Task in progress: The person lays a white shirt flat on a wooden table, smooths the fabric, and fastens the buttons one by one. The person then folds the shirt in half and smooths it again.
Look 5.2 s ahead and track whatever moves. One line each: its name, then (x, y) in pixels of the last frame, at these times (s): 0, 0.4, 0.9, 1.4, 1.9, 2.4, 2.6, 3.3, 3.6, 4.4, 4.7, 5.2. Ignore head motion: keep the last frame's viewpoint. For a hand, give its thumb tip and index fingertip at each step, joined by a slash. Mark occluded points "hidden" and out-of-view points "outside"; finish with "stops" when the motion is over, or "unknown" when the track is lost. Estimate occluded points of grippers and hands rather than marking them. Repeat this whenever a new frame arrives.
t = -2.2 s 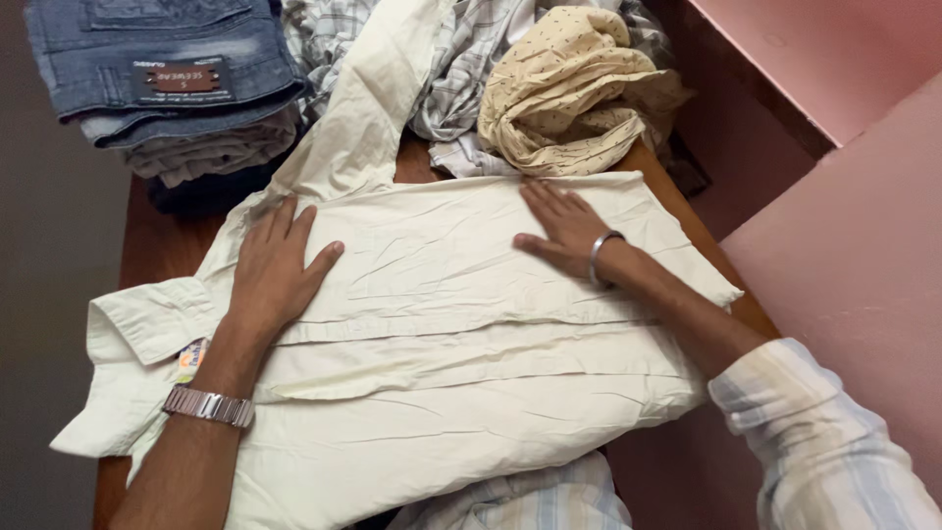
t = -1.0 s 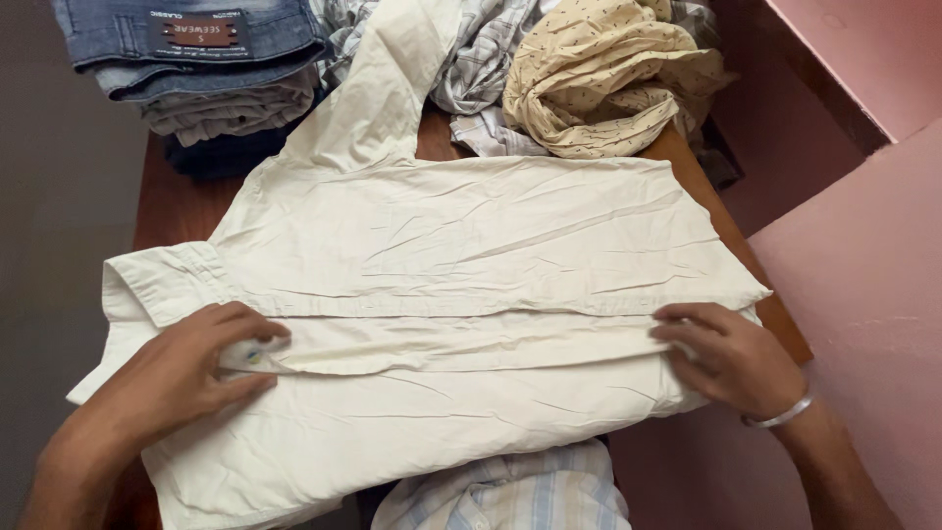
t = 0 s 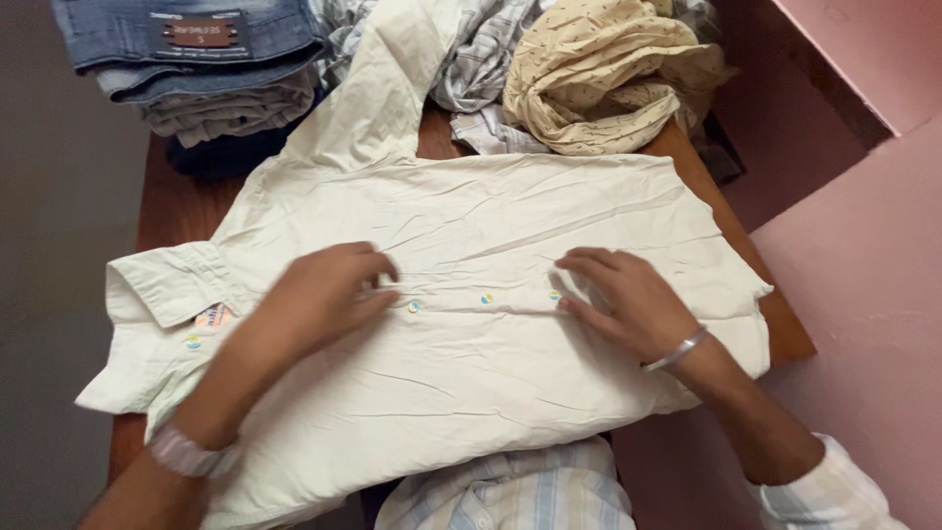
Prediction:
white button-up shirt: (419, 306) (421, 312) (425, 310) (427, 305) (428, 309) (437, 307) (431, 304) (418, 258) (427, 262) (426, 262) (418, 266) (416, 264)
left hand: (394, 295)/(391, 283) (613, 284)/(614, 279) (634, 290)/(640, 276) (619, 291)/(626, 285) (635, 283)/(630, 279) (390, 311)/(377, 250) (346, 297)/(332, 250) (352, 278)/(326, 216) (382, 353)/(338, 287) (385, 360)/(336, 291) (408, 363)/(360, 290) (408, 378)/(367, 304)
right hand: (568, 296)/(567, 262) (694, 306)/(695, 285) (702, 310)/(693, 294) (710, 309)/(706, 296) (680, 299)/(698, 268) (618, 305)/(623, 246) (621, 289)/(630, 231) (599, 211)/(610, 158) (553, 269)/(566, 209) (685, 295)/(737, 252) (488, 388)/(489, 296) (553, 332)/(574, 255)

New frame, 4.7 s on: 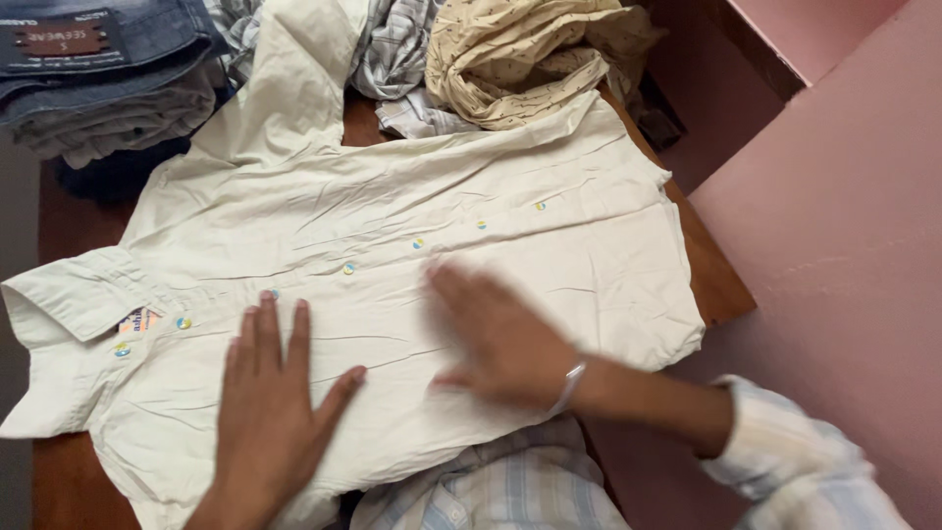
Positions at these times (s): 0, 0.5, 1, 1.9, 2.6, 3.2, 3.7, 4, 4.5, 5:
white button-up shirt: (356, 271) (354, 269) (365, 301) (368, 294) (365, 299) (367, 301) (367, 298) (368, 297) (367, 307) (361, 307)
left hand: (358, 373)/(296, 305) (360, 389)/(305, 318) (362, 415)/(304, 334) (348, 213)/(309, 170) (267, 259)/(271, 249) (290, 240)/(279, 238) (250, 222)/(241, 210) (243, 218)/(237, 209) (266, 282)/(250, 283) (282, 230)/(262, 204)
right hand: (444, 386)/(435, 292) (505, 319)/(519, 237) (593, 318)/(627, 253) (494, 184)/(503, 130) (449, 189)/(450, 154) (331, 296)/(328, 287) (345, 270)/(324, 215) (369, 215)/(364, 163) (332, 363)/(293, 338) (323, 349)/(278, 294)

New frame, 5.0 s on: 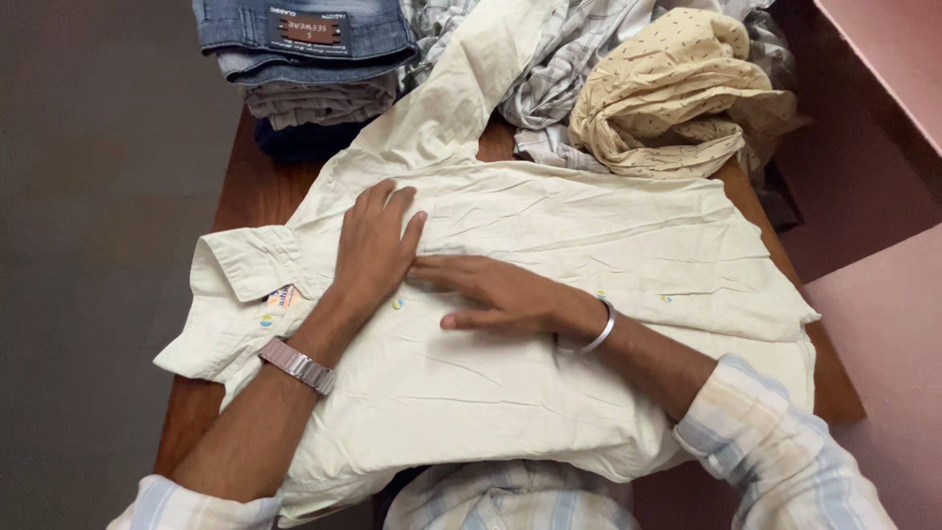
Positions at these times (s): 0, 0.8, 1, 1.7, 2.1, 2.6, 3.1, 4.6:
left hand: (422, 216)/(411, 190) (452, 236)/(408, 176) (453, 237)/(409, 176) (451, 238)/(409, 177) (454, 245)/(408, 180) (453, 249)/(407, 178) (449, 248)/(405, 177) (517, 308)/(511, 238)
right hand: (440, 327)/(410, 269) (474, 254)/(474, 196) (493, 229)/(501, 175) (471, 244)/(468, 189) (447, 239)/(442, 179) (513, 246)/(519, 181) (682, 243)/(717, 199) (727, 342)/(765, 282)

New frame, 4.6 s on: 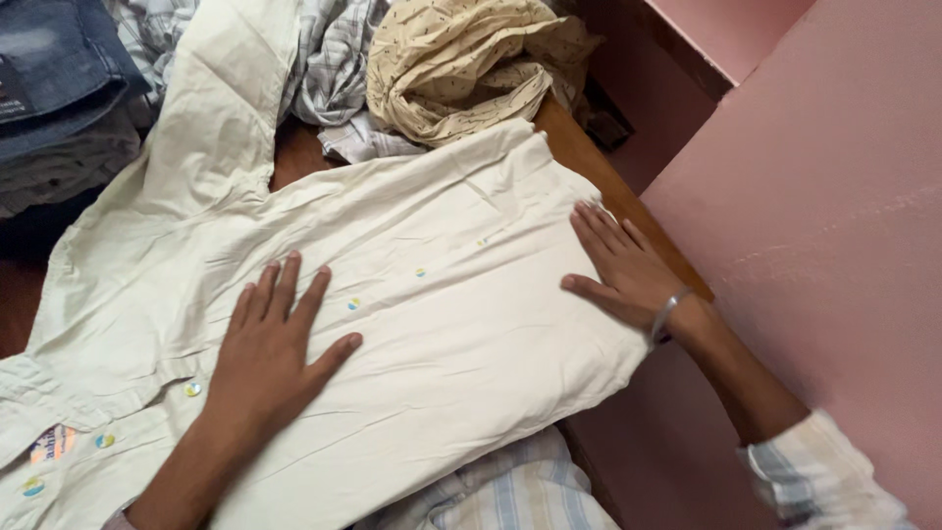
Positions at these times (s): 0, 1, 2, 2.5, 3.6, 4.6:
left hand: (354, 340)/(320, 270) (482, 232)/(493, 223) (497, 240)/(489, 219) (510, 244)/(505, 242) (501, 232)/(501, 236) (501, 235)/(500, 237)
right hand: (565, 281)/(579, 212) (526, 301)/(536, 255) (531, 275)/(533, 267) (511, 283)/(507, 273) (505, 249)/(506, 239) (506, 256)/(508, 244)

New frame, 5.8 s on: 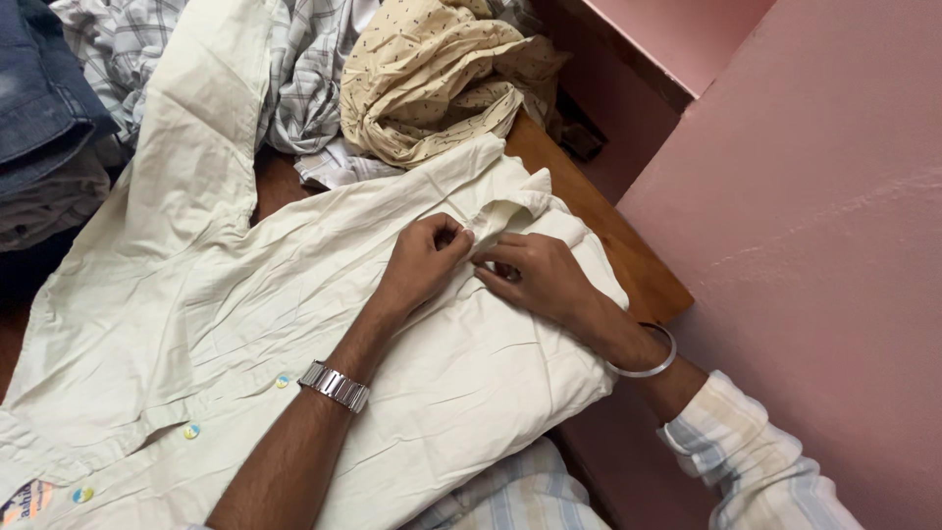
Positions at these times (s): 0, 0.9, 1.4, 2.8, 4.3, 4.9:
left hand: (470, 237)/(461, 244) (473, 248)/(474, 248) (471, 261)/(474, 259) (480, 258)/(475, 250) (453, 242)/(454, 234) (430, 303)/(430, 288)
right hand: (476, 276)/(476, 262) (481, 268)/(482, 253) (483, 271)/(482, 253) (487, 256)/(491, 246) (467, 250)/(470, 240) (498, 297)/(491, 279)

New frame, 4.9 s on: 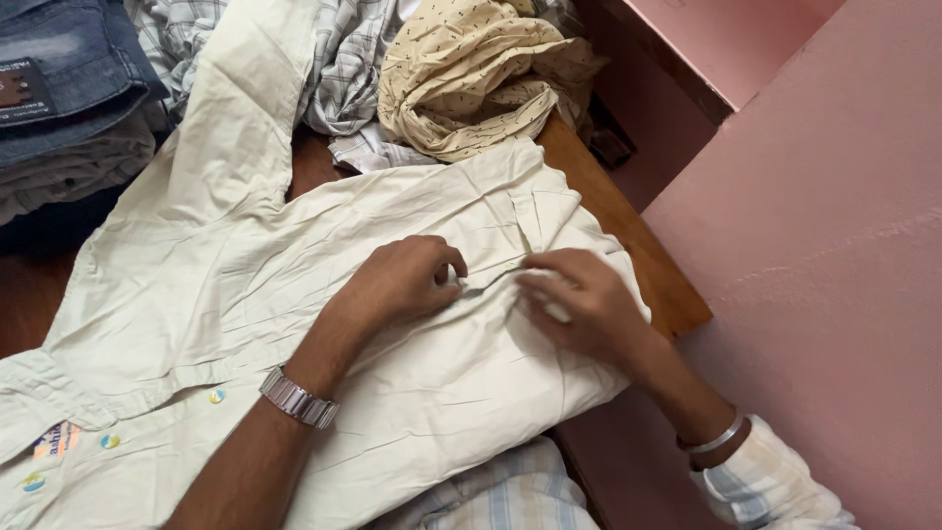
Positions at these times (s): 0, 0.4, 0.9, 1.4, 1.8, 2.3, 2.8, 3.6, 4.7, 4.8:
left hand: (460, 294)/(460, 280) (466, 291)/(458, 275) (453, 261)/(441, 260) (460, 273)/(436, 283) (472, 292)/(441, 291) (477, 293)/(465, 272) (473, 268)/(467, 266) (460, 269)/(457, 266) (455, 271)/(453, 275) (452, 276)/(441, 286)
right hand: (527, 295)/(523, 277) (559, 232)/(546, 197) (569, 219)/(569, 207) (577, 242)/(584, 229) (605, 217)/(605, 208) (580, 233)/(566, 195) (580, 237)/(580, 237) (464, 308)/(462, 291) (471, 298)/(475, 290) (472, 298)/(475, 290)

